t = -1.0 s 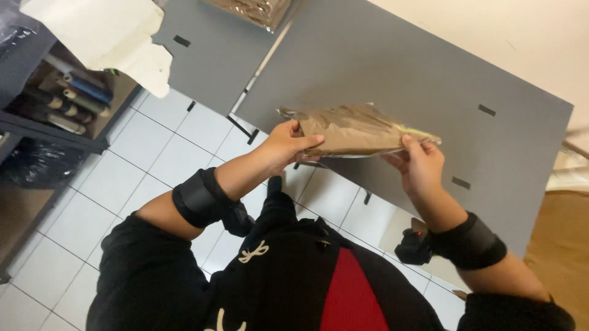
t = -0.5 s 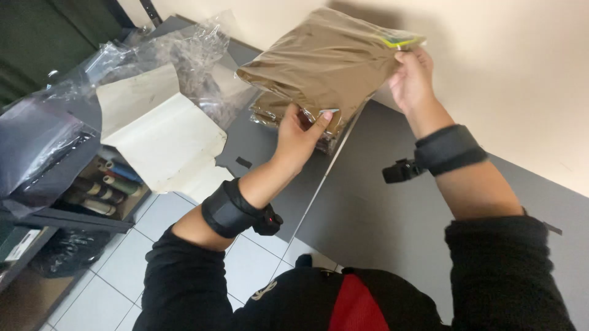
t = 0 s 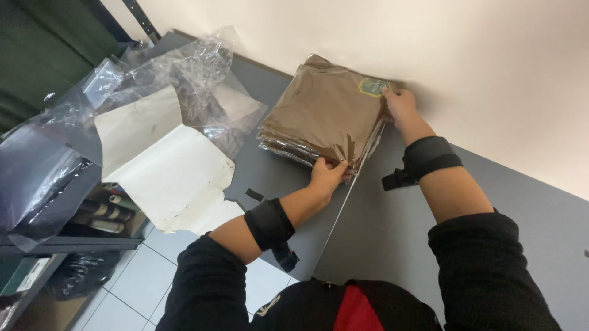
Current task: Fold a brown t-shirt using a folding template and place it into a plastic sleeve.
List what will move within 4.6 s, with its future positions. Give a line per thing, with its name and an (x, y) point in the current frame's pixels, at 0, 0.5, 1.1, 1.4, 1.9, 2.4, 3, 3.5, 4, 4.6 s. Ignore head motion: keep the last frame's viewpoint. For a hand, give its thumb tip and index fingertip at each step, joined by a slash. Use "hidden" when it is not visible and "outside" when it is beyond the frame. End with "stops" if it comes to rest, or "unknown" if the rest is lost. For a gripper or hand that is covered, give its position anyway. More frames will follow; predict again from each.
brown t-shirt in clear plastic sleeve: (327, 109) (330, 109) (332, 108) (332, 109) (334, 112) (334, 113) (335, 112) (332, 112) (326, 110) (324, 91)
left hand: (345, 162)/(339, 158) (344, 161)/(337, 154) (340, 155)/(335, 152) (337, 150)/(332, 147) (336, 154)/(328, 145) (336, 158)/(329, 151) (337, 161)/(329, 151) (338, 160)/(329, 148) (339, 156)/(318, 152) (335, 197)/(340, 172)
right hand: (385, 88)/(386, 98) (376, 91)/(384, 94) (385, 107)/(385, 111) (375, 115)/(375, 119) (379, 111)/(374, 110) (390, 105)/(398, 103) (384, 93)/(398, 90) (382, 82)/(392, 72) (371, 93)/(388, 77) (387, 132)/(396, 112)

